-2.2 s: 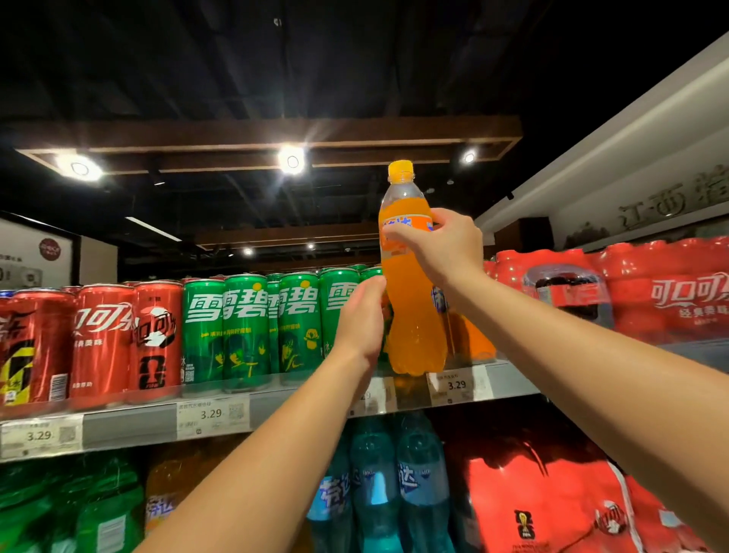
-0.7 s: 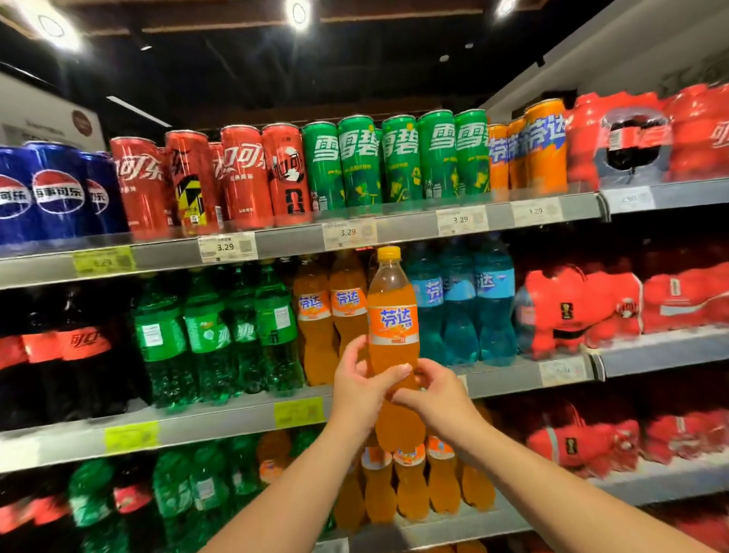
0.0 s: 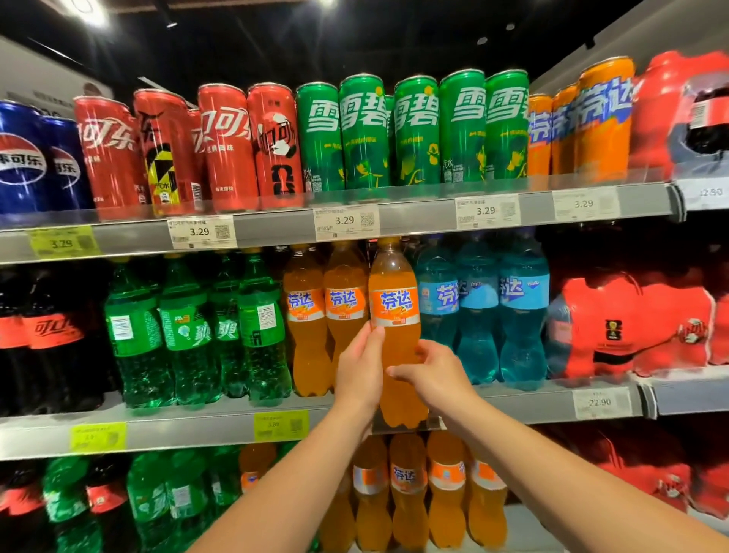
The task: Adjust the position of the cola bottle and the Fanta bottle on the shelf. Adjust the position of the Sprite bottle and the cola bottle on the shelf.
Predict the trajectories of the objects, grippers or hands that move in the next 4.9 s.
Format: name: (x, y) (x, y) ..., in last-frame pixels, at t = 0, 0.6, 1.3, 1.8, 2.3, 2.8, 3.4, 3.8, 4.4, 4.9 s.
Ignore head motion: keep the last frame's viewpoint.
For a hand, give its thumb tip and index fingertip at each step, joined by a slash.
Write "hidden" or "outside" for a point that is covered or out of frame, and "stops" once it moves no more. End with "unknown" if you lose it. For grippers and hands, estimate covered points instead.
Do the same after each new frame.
orange Fanta bottle: (396, 331) (387, 311) stops
left hand: (381, 323)/(395, 320) (358, 315)/(376, 318) (353, 317)/(375, 324) (358, 328)/(371, 335) (295, 347)/(317, 358) (167, 412)/(207, 422) (160, 484)/(196, 489) (167, 488)/(200, 495) (211, 442)/(231, 451) (232, 447)/(242, 469)
right hand: (378, 361)/(391, 345) (371, 334)/(388, 319) (378, 337)/(399, 320) (390, 338)/(407, 325) (367, 357)/(367, 356) (267, 403)/(270, 412) (269, 492)/(267, 510) (274, 502)/(269, 510) (286, 454)/(285, 469) (276, 461)/(277, 479)

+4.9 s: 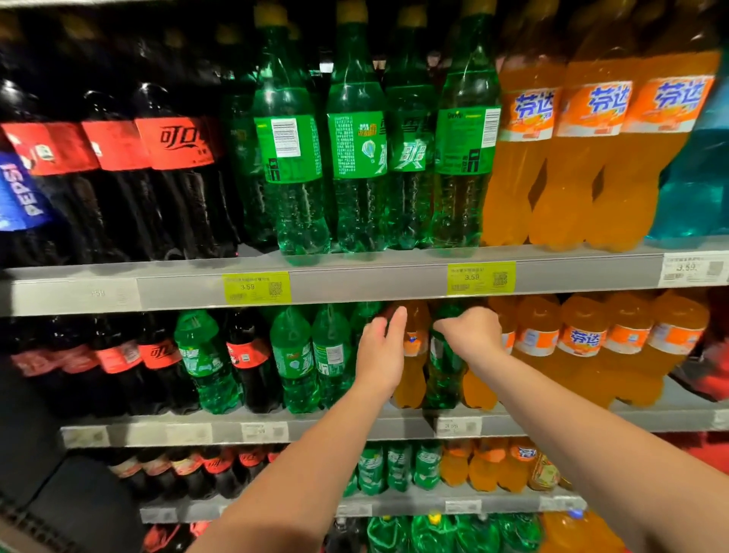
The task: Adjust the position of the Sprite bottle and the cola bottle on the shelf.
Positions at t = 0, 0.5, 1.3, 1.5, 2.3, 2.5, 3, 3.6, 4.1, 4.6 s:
orange Fanta bottle: (411, 351) (409, 353) (414, 355) (413, 357) (383, 390) (375, 395) (376, 401) (432, 381) (459, 363) (448, 349)
green Sprite bottle: (445, 356) (447, 355) (454, 358) (455, 357) (431, 356) (424, 354) (410, 351) stops
left hand: (399, 305)/(405, 329) (410, 324)/(397, 330) (438, 330)/(410, 329) (436, 340)/(410, 323) (405, 370)/(387, 342) (398, 376)/(379, 341) (403, 383)/(379, 346) (455, 359)/(429, 328) (398, 326)/(412, 321) (385, 331)/(401, 328)
right hand: (436, 323)/(450, 338) (434, 325)/(463, 316) (438, 364)/(462, 329) (439, 362)/(463, 328) (413, 359)/(434, 329) (410, 351)/(434, 336) (394, 346)/(420, 332) (417, 407)/(428, 353) (436, 356)/(461, 335) (422, 343)/(456, 331)

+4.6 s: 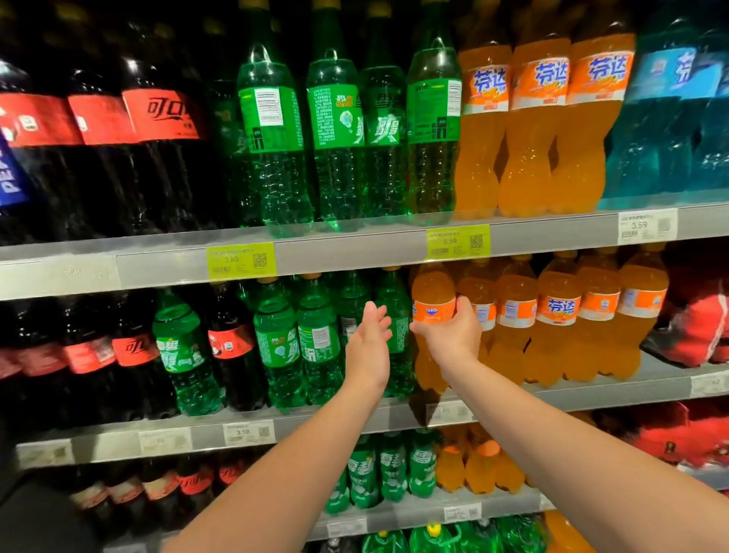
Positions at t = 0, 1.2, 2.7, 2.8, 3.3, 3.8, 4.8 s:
red-label cola bottle: (235, 345) (235, 345) (235, 345) (235, 345) (235, 345) (228, 349) (216, 350)
left hand: (370, 304)/(387, 306) (376, 307)/(380, 320) (59, 382)/(85, 389) (53, 378)/(69, 390) (128, 326)/(140, 330) (166, 308)/(151, 310) (179, 308)/(152, 331)
right hand: (408, 322)/(440, 308) (413, 325)/(449, 313) (188, 375)/(184, 378) (185, 373)/(178, 379) (227, 327)/(225, 327) (204, 321)/(228, 314) (190, 335)/(209, 325)

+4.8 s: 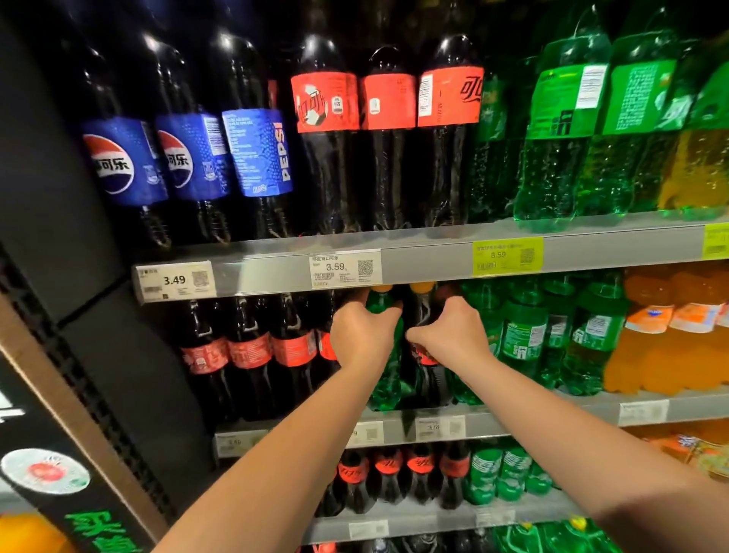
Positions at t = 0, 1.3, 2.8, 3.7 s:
green Sprite bottle: (385, 345) (352, 369) (431, 341) (427, 337)
red-label cola bottle: (426, 347) (394, 351) (386, 347) (386, 347)
left hand: (396, 303)/(378, 327) (358, 321)/(350, 318) (366, 310)/(388, 314) (355, 324)/(377, 328)
right hand: (409, 332)/(434, 322) (374, 334)/(394, 329) (403, 355)/(439, 324) (410, 349)/(443, 331)

